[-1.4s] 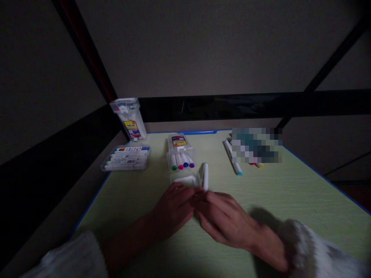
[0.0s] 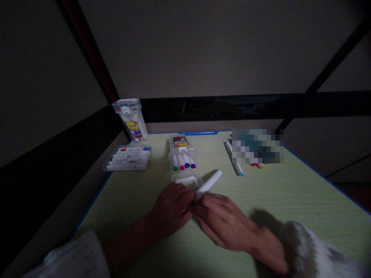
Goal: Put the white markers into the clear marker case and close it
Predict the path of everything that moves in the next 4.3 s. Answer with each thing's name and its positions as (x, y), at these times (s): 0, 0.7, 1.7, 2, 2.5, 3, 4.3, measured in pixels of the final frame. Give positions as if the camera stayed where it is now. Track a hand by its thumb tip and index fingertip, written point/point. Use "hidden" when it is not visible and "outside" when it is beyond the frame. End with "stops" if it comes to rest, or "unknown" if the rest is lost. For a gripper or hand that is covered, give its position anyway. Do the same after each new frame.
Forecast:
white marker with teal-green ends: (206, 187) (208, 187) (208, 184) (212, 186) (225, 192) stops
left hand: (190, 203)/(196, 201) (188, 201)/(197, 200) (189, 202)/(191, 200) (192, 207)/(195, 206) stops
right hand: (198, 216)/(190, 216) (197, 214)/(192, 216) (195, 202)/(191, 205) (196, 203)/(195, 204) (198, 207)/(201, 197) (199, 204)/(200, 197) (195, 208)/(200, 202)

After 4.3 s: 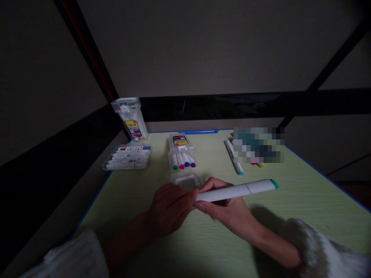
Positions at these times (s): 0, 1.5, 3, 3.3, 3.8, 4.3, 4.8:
white marker with teal-green ends: (225, 193) (210, 182) (211, 184) (210, 185) (209, 188) (210, 195) (209, 216)
left hand: (194, 207)/(198, 195) (189, 201)/(191, 190) (191, 203)/(194, 191) (192, 205)/(195, 193) (194, 209)/(198, 195) (205, 238)/(207, 217) (212, 253)/(215, 246)
right hand: (194, 207)/(200, 200) (227, 168)/(223, 169) (222, 173)/(223, 174) (223, 171)/(219, 171) (223, 171)/(217, 173) (217, 174)/(206, 181) (210, 186)/(204, 200)

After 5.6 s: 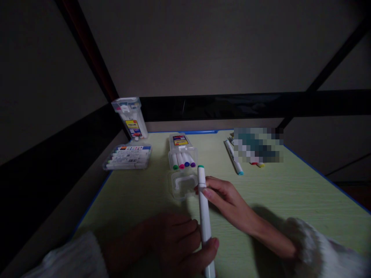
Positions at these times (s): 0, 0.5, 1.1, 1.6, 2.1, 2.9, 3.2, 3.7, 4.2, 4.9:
white marker with teal-green ends: (205, 216) (203, 212) (201, 207) (196, 195) (193, 189) (191, 180) (191, 180) (190, 177) (189, 175) (188, 171)
left hand: (210, 251)/(214, 244) (215, 260)/(212, 236) (212, 253)/(210, 229) (205, 232)/(206, 212) (202, 223)/(203, 203) (198, 208)/(202, 188) (201, 215)/(202, 186) (196, 208)/(202, 184) (193, 203)/(203, 186) (190, 196)/(201, 186)
right hand: (201, 190)/(200, 200) (199, 189)/(195, 199) (198, 192)/(195, 202) (196, 195)/(194, 201) (197, 191)/(189, 196) (196, 197)/(188, 196) (196, 197)/(191, 198) (197, 198)/(193, 202) (196, 198)/(190, 197) (195, 198)/(190, 199)

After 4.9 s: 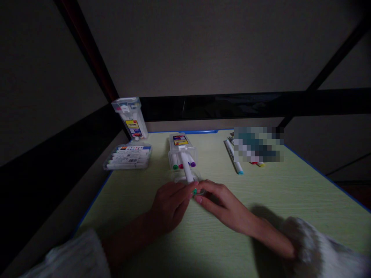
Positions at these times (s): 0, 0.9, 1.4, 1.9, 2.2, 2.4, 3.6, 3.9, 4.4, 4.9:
white marker with teal-green ends: (188, 171) (187, 169) (187, 167) (186, 166) (186, 166) (186, 165) (184, 159) (184, 158) (184, 156) (187, 153)
left hand: (190, 196)/(201, 185) (188, 191)/(197, 182) (188, 191)/(196, 182) (188, 189)/(194, 182) (187, 187)/(194, 182) (186, 187)/(192, 180) (187, 187)/(192, 170) (187, 185)/(191, 168) (186, 185)/(188, 164) (187, 185)/(188, 164)
right hand: (195, 198)/(190, 199) (195, 199)/(190, 198) (195, 200)/(186, 195) (195, 202)/(186, 195) (194, 202)/(186, 195) (195, 203)/(186, 194) (195, 203)/(186, 191) (196, 204)/(187, 193) stops

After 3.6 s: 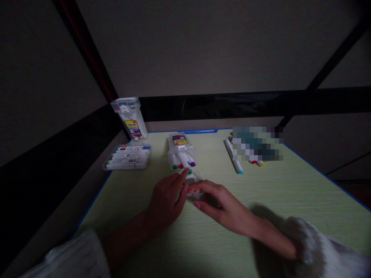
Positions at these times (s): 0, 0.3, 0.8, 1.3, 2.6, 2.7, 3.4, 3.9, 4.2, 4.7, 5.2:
white marker with teal-green ends: (184, 158) (183, 158) (183, 156) (186, 153) (186, 153) (186, 153) (185, 151) (184, 151) (181, 151) (178, 153) (175, 155)
left hand: (186, 186)/(191, 170) (187, 185)/(191, 167) (186, 185)/(188, 164) (186, 185)/(188, 164) (186, 184)/(191, 178) (186, 183)/(192, 174) (196, 173)/(199, 159) (194, 174)/(197, 163) (190, 175)/(192, 164) (183, 175)/(187, 166) (187, 199)/(194, 195)

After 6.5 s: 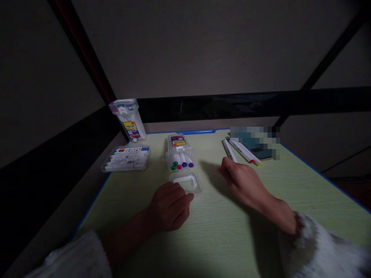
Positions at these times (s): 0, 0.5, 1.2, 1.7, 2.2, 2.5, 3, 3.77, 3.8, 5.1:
white marker with light blue ends: (230, 153) (230, 153) (232, 156) (231, 157) (230, 149) (229, 140) (221, 139) (216, 144) (215, 145) (201, 182)
left hand: (187, 202)/(195, 201) (186, 202)/(193, 201) (187, 202)/(193, 202) (187, 203)/(193, 202) (187, 202)/(193, 201) (188, 202)/(193, 201) (188, 201)/(193, 201) (184, 196)/(192, 193) (184, 196)/(192, 191) (184, 195)/(184, 174)
right hand: (221, 170)/(223, 175) (236, 163)/(238, 164) (234, 168)/(239, 164) (234, 169)/(236, 165) (234, 164)/(237, 161) (234, 159)/(236, 157) (234, 157)/(234, 149) (234, 158)/(228, 152) (234, 158)/(228, 153) (227, 172)/(216, 170)

